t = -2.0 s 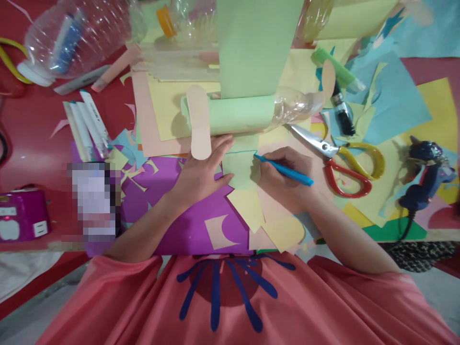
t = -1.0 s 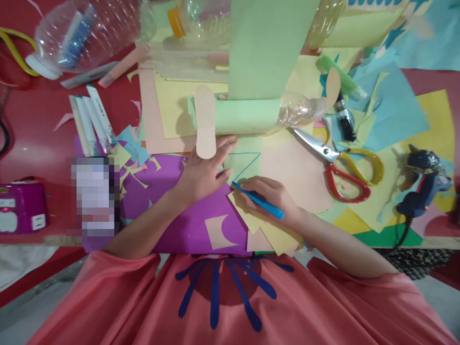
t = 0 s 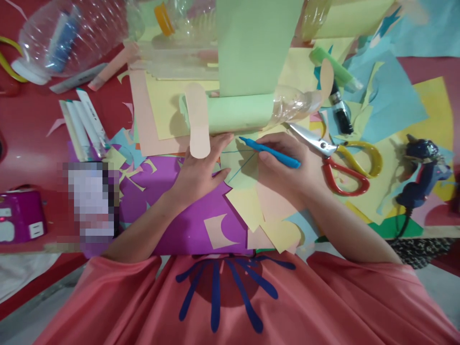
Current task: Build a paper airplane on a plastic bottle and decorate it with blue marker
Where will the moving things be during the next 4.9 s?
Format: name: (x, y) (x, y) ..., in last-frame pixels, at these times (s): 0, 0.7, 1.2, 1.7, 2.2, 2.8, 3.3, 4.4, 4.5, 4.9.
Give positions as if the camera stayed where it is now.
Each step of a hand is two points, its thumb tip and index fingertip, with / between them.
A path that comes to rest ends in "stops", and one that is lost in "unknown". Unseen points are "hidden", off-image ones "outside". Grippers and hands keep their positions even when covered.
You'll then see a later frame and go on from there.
blue marker: (271, 153) (268, 152) (266, 155) (265, 161) (263, 168) (261, 177) (260, 183) (268, 152) (268, 152) (272, 156)
right hand: (258, 154)/(257, 148) (256, 154)/(253, 146) (254, 157)/(250, 151) (253, 161)/(247, 159) (251, 169)/(247, 168) (249, 179)/(243, 178) (248, 187)/(242, 186) (257, 153)/(252, 148) (258, 154)/(252, 149) (262, 156)/(256, 156)

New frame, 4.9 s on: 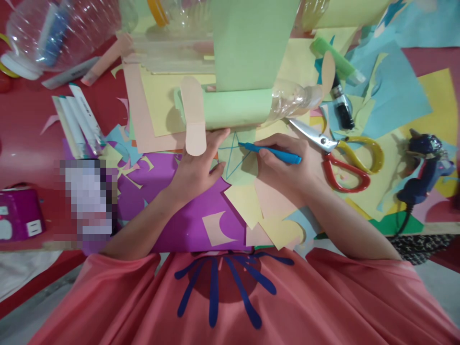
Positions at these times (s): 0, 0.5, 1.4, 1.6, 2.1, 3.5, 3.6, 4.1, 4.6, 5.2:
blue marker: (271, 152) (281, 158) hidden hidden (251, 160) (267, 166) (268, 167) (281, 166) (285, 166) (281, 144)
right hand: (260, 153)/(254, 152) (270, 158)/(260, 162) unknown

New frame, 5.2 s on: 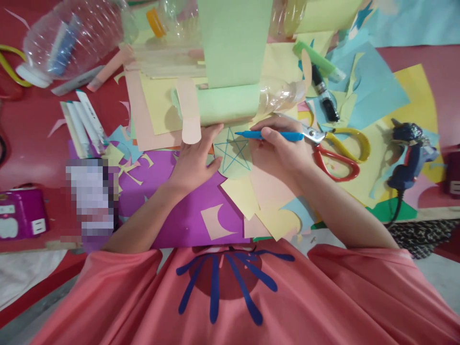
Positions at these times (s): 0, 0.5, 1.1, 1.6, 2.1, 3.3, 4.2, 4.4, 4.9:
blue marker: (270, 135) (261, 133) (260, 133) (260, 135) (260, 139) (261, 137) (262, 136) (261, 139) (261, 135)
right hand: (260, 130)/(253, 134) (248, 131)/(248, 132) (246, 132)/(247, 132) (247, 136)/(245, 135) (245, 140)/(244, 142) (246, 137)/(245, 139) (247, 135)/(247, 136) (247, 139)/(245, 141) (248, 135)/(246, 135)

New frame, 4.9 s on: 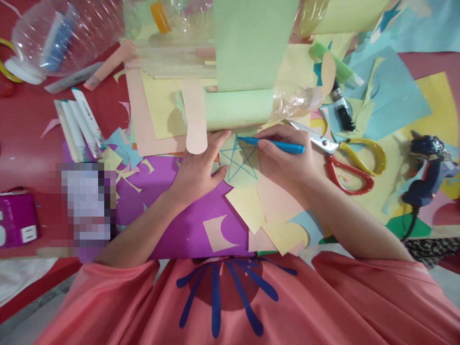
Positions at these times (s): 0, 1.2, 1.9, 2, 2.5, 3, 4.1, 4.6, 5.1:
blue marker: (272, 144) (270, 151) (272, 148) (272, 150) (272, 148) (274, 149) (269, 156) (267, 157) (265, 163)
right hand: (257, 143)/(255, 143) (253, 151)/(253, 153) (257, 147)/(255, 151) (257, 148)/(255, 152) (258, 146)/(256, 151) (259, 145)/(258, 151) (253, 155)/(254, 155) (250, 156)/(251, 159) (250, 163)/(251, 168)

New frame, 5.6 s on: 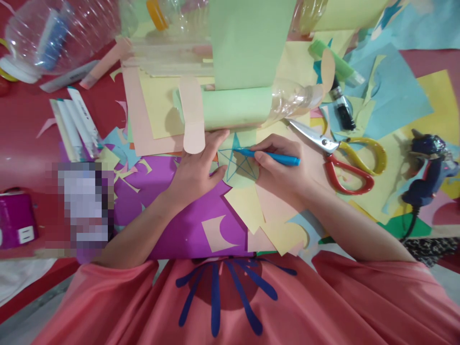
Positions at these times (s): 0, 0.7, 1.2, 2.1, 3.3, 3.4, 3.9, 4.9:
right hand: (250, 153)/(252, 158) (248, 162)/(251, 167) (248, 159)/(251, 164) (251, 160)/(253, 166) (252, 151)/(255, 156) (253, 150)/(257, 156) (251, 158)/(254, 164) (251, 157)/(257, 165)

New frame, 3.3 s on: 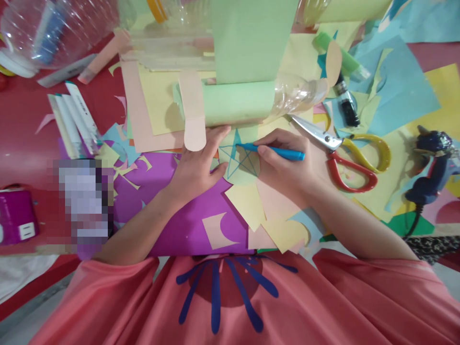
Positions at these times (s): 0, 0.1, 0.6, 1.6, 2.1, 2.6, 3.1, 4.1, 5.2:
blue marker: (272, 150) (275, 150) (271, 155) (271, 156) (277, 149) (276, 150) (272, 158) (285, 150) (276, 155)
right hand: (254, 148)/(257, 152) (255, 147)/(259, 152) (252, 154)/(255, 160) (253, 153)/(258, 162) (261, 144)/(263, 152) (259, 145)/(263, 154) (252, 154)/(261, 166) (258, 149)/(260, 149) (253, 156)/(255, 159)

